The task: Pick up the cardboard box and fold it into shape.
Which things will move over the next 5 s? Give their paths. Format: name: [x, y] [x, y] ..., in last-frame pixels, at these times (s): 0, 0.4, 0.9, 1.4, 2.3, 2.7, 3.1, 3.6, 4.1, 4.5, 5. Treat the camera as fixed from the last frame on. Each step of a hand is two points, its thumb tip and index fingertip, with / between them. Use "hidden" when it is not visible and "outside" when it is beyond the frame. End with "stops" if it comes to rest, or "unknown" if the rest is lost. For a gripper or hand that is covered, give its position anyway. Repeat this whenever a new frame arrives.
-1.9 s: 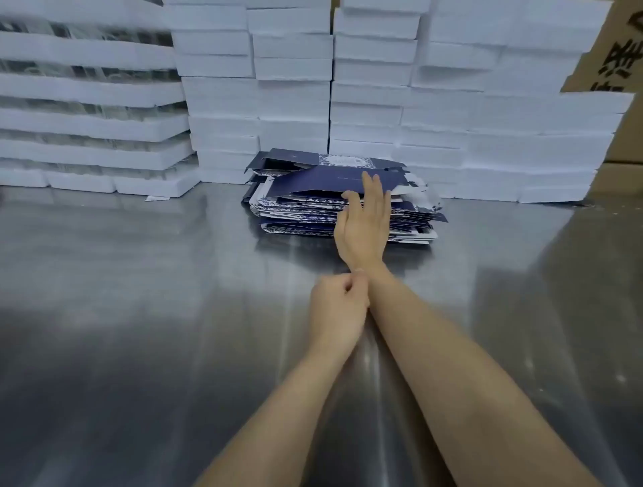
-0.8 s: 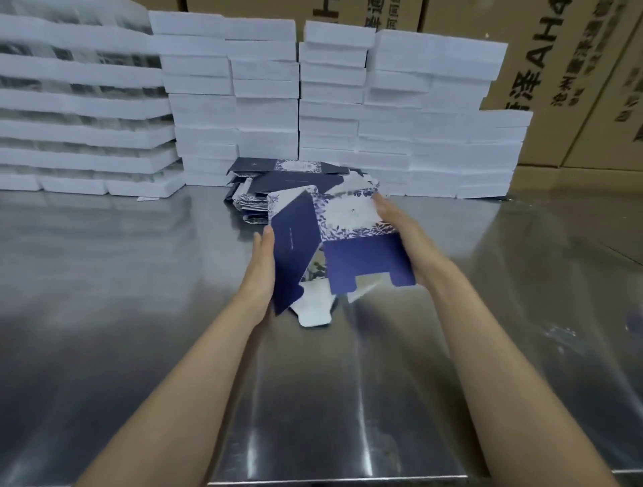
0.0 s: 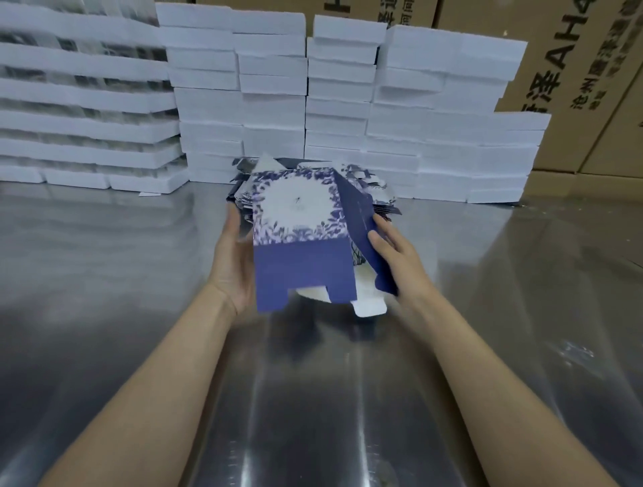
navy and white floral cardboard box: [313, 233] [350, 204] [364, 196] [364, 222] [495, 174] [374, 204] [322, 226] [311, 220] [330, 227] [321, 233] [326, 234]
left hand: [242, 203]/[289, 214] [318, 229]/[298, 188] [342, 271]/[316, 199] [326, 253]/[329, 213] [246, 199]/[254, 183] [334, 271]/[335, 230] [272, 224]/[280, 231] [259, 219]/[271, 227] [293, 228]/[296, 221] [288, 231]/[289, 239] [309, 244]/[292, 201]
right hand: [368, 233]/[372, 213] [381, 233]/[365, 227] [362, 249]/[377, 245] [455, 177]/[450, 147] [548, 185]/[553, 184] [392, 227]/[405, 214] [386, 228]/[377, 227] [351, 274]/[342, 219] [357, 240]/[382, 206] [361, 238]/[342, 214] [376, 236]/[346, 212]

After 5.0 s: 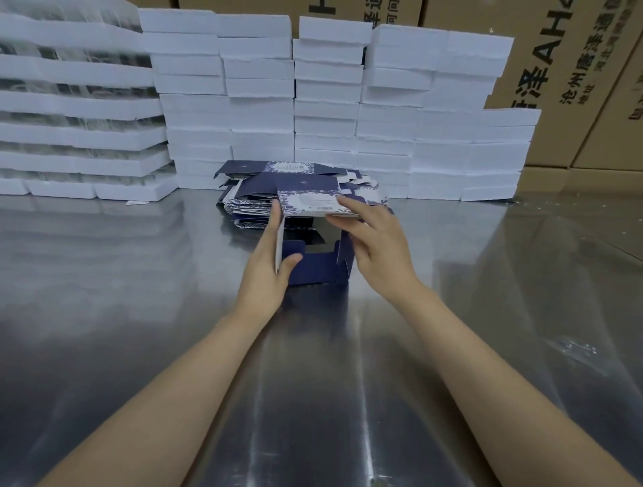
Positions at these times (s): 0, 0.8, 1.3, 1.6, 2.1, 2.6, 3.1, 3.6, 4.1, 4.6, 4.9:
navy and white floral cardboard box: [314, 236] [323, 238] [325, 239] [323, 241] [315, 246] [333, 218] [337, 220] [357, 223] [336, 218] [338, 212] [325, 217]
left hand: [298, 247]/[278, 203] [294, 253]/[308, 225] [298, 253]/[290, 225] [313, 266]/[301, 221] [306, 258]/[286, 221] [302, 240]/[294, 212] [297, 249]/[277, 223] [312, 264]/[322, 239] [326, 283]/[284, 230] [315, 275]/[274, 228] [299, 259]/[273, 222]
right hand: [367, 236]/[335, 212] [352, 239]/[349, 221] [330, 260]/[342, 234] [340, 251]/[341, 219] [334, 245]/[330, 224] [364, 235]/[358, 227] [386, 265]/[371, 253] [388, 256]/[380, 251] [368, 252]/[364, 236] [326, 257]/[376, 212] [342, 252]/[350, 222]

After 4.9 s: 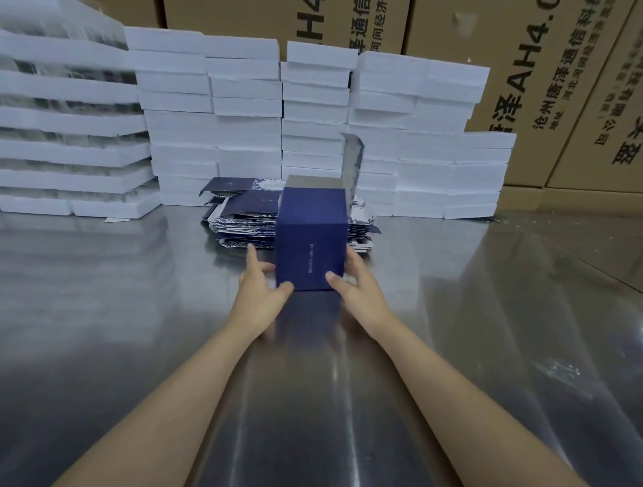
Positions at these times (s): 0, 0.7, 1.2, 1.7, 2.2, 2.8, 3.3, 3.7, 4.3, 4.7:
navy and white floral cardboard box: [312, 238] [316, 255] [312, 278] [310, 288] [319, 289] [319, 295] [318, 292] [315, 293] [316, 294] [310, 292]
left hand: [287, 281]/[260, 243] [293, 265]/[274, 219] [262, 245]/[283, 256] [258, 240]/[272, 263] [270, 247]/[271, 225] [275, 246]/[300, 234] [294, 258]/[296, 243] [286, 231]/[289, 233] [310, 245]/[316, 241] [290, 226]/[294, 216]
right hand: [330, 274]/[338, 243] [336, 260]/[361, 217] [347, 249]/[336, 261] [350, 246]/[336, 264] [353, 245]/[373, 208] [361, 243]/[335, 245] [371, 244]/[348, 245] [340, 240]/[338, 240] [324, 244]/[319, 243] [341, 229]/[348, 220]

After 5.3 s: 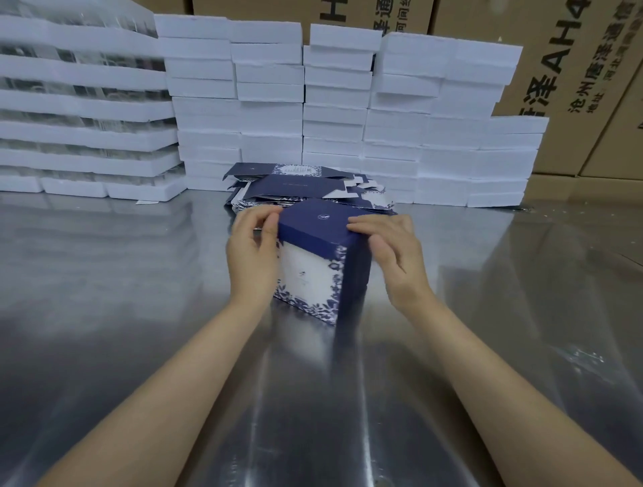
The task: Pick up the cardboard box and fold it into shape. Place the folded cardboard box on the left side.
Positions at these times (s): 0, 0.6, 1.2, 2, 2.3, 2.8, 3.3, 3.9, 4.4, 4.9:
navy and white floral cardboard box: [320, 261] [328, 255] [324, 263] [320, 260] [326, 257] [319, 260] [331, 262] [317, 254] [175, 232] [180, 191]
left hand: [272, 215]/[282, 208] [317, 215]/[318, 208] [284, 216]/[296, 205] [292, 220]/[301, 216] [295, 226]/[313, 216] [297, 211]/[279, 200] [307, 222]/[308, 217] [322, 222]/[316, 214] [216, 241]/[194, 209] [212, 205]/[187, 167]
right hand: [373, 228]/[350, 227] [334, 242]/[342, 227] [368, 227]/[369, 233] [318, 255]/[303, 239] [371, 227]/[355, 228] [304, 251]/[310, 230] [356, 229]/[345, 234] [356, 233]/[345, 227] [305, 301]/[285, 276] [314, 271]/[299, 274]

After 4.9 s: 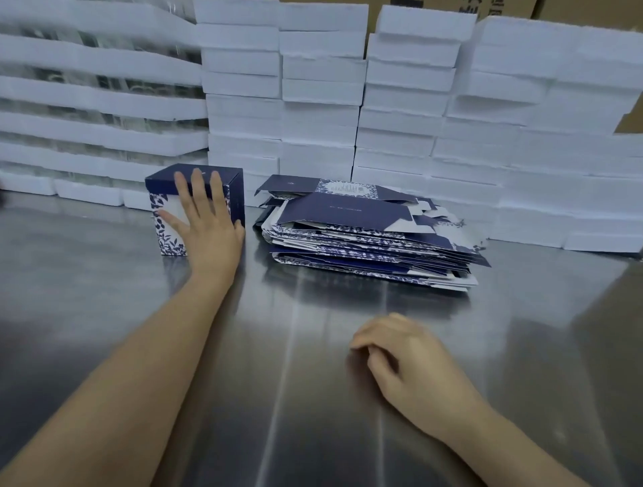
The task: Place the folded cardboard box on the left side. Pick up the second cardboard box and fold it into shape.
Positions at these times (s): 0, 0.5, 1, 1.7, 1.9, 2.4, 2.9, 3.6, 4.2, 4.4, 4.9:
navy and white floral cardboard box: [198, 209] [228, 182] [216, 188] stops
navy and white floral cardboard box: [348, 212] [348, 212] [348, 212] [348, 212] [346, 206] [409, 132] [369, 318] [342, 366] [332, 331] [375, 325] [317, 252]
left hand: [237, 228]/[210, 178] [243, 214]/[241, 210] [351, 355]/[355, 348] [350, 341]/[364, 352] [344, 339]/[360, 351] [280, 282]/[307, 282] [294, 270]/[333, 283] [325, 343]/[301, 304] [252, 277]/[287, 266] [327, 296]/[356, 299] [226, 263]/[287, 264]
right hand: [375, 350]/[352, 352] [373, 339]/[356, 346] [365, 356]/[356, 353] [356, 261]/[361, 227] [360, 253]/[367, 223] [565, 147]/[599, 57] [441, 203]/[452, 225] [340, 343]/[363, 308] [435, 333]/[414, 299] [456, 323]/[399, 300] [396, 389]/[371, 313]

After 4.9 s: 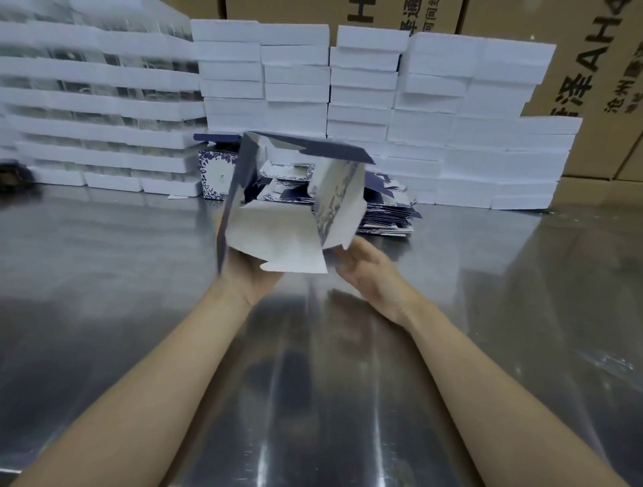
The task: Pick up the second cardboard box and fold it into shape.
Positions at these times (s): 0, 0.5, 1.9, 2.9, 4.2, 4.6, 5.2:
navy and white floral cardboard box: [293, 201] [323, 202] [317, 227] [326, 223] [359, 232] [359, 235] [375, 243]
left hand: [244, 203]/[276, 201] [295, 234]/[278, 206] [256, 225]/[263, 219] [275, 215]/[281, 221] [320, 264]/[333, 220] [326, 267]/[338, 222] [348, 286]/[336, 212]
right hand: [340, 271]/[328, 237] [353, 225]/[303, 227] [382, 239]/[365, 220] [359, 245]/[380, 208] [386, 231]/[387, 196] [359, 239]/[376, 206] [427, 214]/[416, 199]

